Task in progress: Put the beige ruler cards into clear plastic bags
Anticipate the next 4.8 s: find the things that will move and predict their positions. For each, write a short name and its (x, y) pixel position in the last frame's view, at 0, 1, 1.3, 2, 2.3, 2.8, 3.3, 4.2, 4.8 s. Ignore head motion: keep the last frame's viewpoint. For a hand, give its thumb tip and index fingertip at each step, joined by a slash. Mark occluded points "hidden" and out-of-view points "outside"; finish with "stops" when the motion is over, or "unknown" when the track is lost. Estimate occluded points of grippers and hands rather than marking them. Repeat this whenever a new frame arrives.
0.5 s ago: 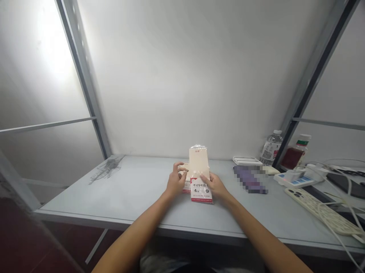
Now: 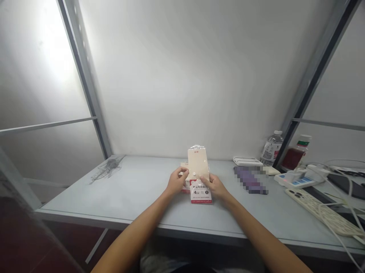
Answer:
left hand: (188, 171)/(189, 173) (190, 172)/(190, 178) (192, 175)/(191, 178) (194, 177)/(193, 179) (195, 180)/(195, 180) (193, 177)/(193, 180) (192, 176)/(192, 179) (191, 173)/(190, 177) (190, 172)/(188, 180)
right hand: (201, 177)/(197, 177) (201, 177)/(198, 177) (201, 177)/(198, 177) (198, 181)/(196, 183) (198, 181)/(196, 181) (197, 181)/(197, 185) (202, 175)/(205, 188) stops

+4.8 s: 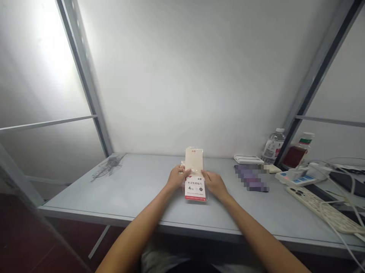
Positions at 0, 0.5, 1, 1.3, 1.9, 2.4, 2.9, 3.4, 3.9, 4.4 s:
beige ruler card with red-and-white label: (194, 174) (198, 172) (198, 172) (197, 172) (185, 161) (181, 162) (173, 166) (164, 170) (163, 174) (163, 174)
beige ruler card with red-and-white label: (190, 177) (190, 177) (190, 177) (190, 177) (190, 177) (190, 177) (190, 177) (190, 177) (192, 176) (197, 170)
clear plastic bag with white snap: (196, 174) (200, 173) (200, 171) (201, 171) (213, 169) (219, 177) stops
clear plastic bag with white snap: (190, 177) (190, 177) (190, 177) (190, 177) (190, 177) (190, 177) (190, 177) (190, 177) (192, 176) (197, 169)
left hand: (191, 170)/(189, 178) (193, 174)/(191, 180) (192, 173)/(191, 178) (193, 173)/(192, 176) (181, 165)/(179, 172) (176, 165)/(168, 170) (171, 163)/(167, 163) (160, 169)/(159, 164) (186, 179)/(183, 175) (187, 173)/(188, 175)
right hand: (203, 171)/(205, 183) (207, 169)/(208, 181) (207, 169)/(208, 180) (208, 168)/(210, 180) (222, 165)/(223, 177) (226, 172)/(227, 180) (226, 167)/(228, 164) (215, 179)/(213, 172) (220, 171)/(215, 169) (206, 170)/(205, 172)

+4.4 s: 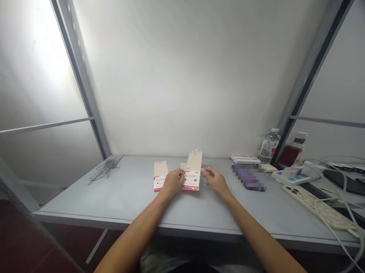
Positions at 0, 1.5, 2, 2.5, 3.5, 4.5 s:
beige ruler card with red-and-white label: (193, 171) (196, 179) (196, 180) (193, 182) (198, 173) (193, 173)
clear plastic bag with white snap: (193, 170) (196, 179) (196, 180) (193, 182) (198, 172) (197, 172)
left hand: (185, 174)/(186, 176) (189, 179)/(191, 182) (189, 179)/(189, 183) (187, 174)/(186, 184) (189, 172)/(189, 175) (187, 169)/(186, 175)
right hand: (204, 171)/(202, 173) (200, 180)/(191, 178) (199, 182)/(190, 180) (196, 186)/(187, 183) (199, 175)/(196, 171) (198, 175)/(196, 176)

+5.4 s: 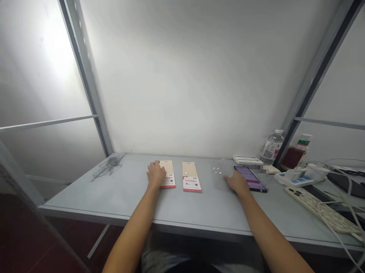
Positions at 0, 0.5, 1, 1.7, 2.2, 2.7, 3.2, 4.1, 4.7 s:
beige ruler card with red-and-white label: (191, 177) (191, 177) (192, 176) (199, 174) (201, 176) (201, 177) (201, 177) (200, 173) (200, 171)
clear plastic bag with white snap: (191, 177) (191, 177) (192, 176) (199, 174) (200, 177) (200, 178) (200, 177) (199, 173) (198, 171)
left hand: (162, 167)/(160, 163) (189, 177)/(183, 177) (184, 177)/(185, 179) (193, 175)/(191, 175) (192, 177)/(192, 182) (192, 178)/(193, 183) (191, 178)/(193, 183) (187, 170)/(187, 173) (187, 167)/(185, 162)
right hand: (225, 175)/(231, 171) (226, 167)/(224, 168) (200, 179)/(198, 180) (199, 179)/(196, 177) (201, 180)/(199, 182) (200, 182)/(198, 184) (201, 183)/(199, 187) (200, 177)/(197, 179) (202, 172)/(202, 180)

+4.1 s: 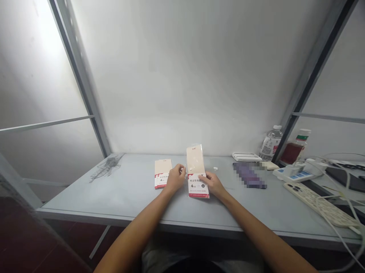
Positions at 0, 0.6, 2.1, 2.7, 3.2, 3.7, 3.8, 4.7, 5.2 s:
beige ruler card with red-and-white label: (197, 173) (198, 170) (194, 171) (172, 165) (167, 173) (165, 173) (165, 173) (164, 171) (168, 166)
clear plastic bag with white snap: (197, 171) (197, 170) (200, 171) (217, 173) (219, 174) (221, 175) (221, 175) (221, 173) (224, 174)
left hand: (186, 168)/(186, 171) (185, 166)/(184, 160) (189, 169)/(186, 174) (167, 163)/(168, 166) (166, 165)/(164, 162) unknown
right hand: (199, 176)/(196, 177) (201, 171)/(201, 179) (201, 170)/(203, 181) (221, 166)/(220, 172) (223, 168)/(227, 164) (222, 165)/(230, 168) (220, 167)/(231, 172) (222, 168)/(228, 175) (223, 170)/(225, 169)

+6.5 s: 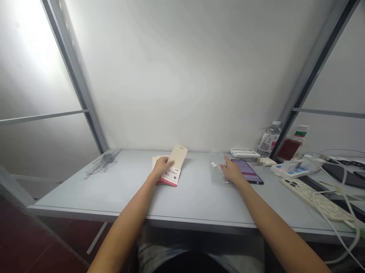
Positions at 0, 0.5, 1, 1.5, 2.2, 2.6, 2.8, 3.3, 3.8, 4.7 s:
beige ruler card with red-and-white label: (175, 165) (175, 165) (185, 170) (188, 170) (185, 164) stops
clear plastic bag with white snap: (220, 168) (220, 169) (217, 157) (208, 167) (205, 165) (205, 167) (208, 166) (206, 168) (204, 171) (201, 171)
left hand: (174, 161)/(171, 166) (175, 161)/(172, 165) (183, 165)/(181, 168) (185, 164)/(186, 167) (181, 160)/(182, 156) stops
right hand: (222, 164)/(224, 156) (222, 164)/(223, 165) (219, 155)/(220, 159) (210, 157)/(213, 162) (210, 161)/(204, 153) (211, 161)/(203, 152) (213, 160)/(207, 150) (211, 161)/(203, 153) (208, 163)/(198, 159) (204, 164)/(195, 164)

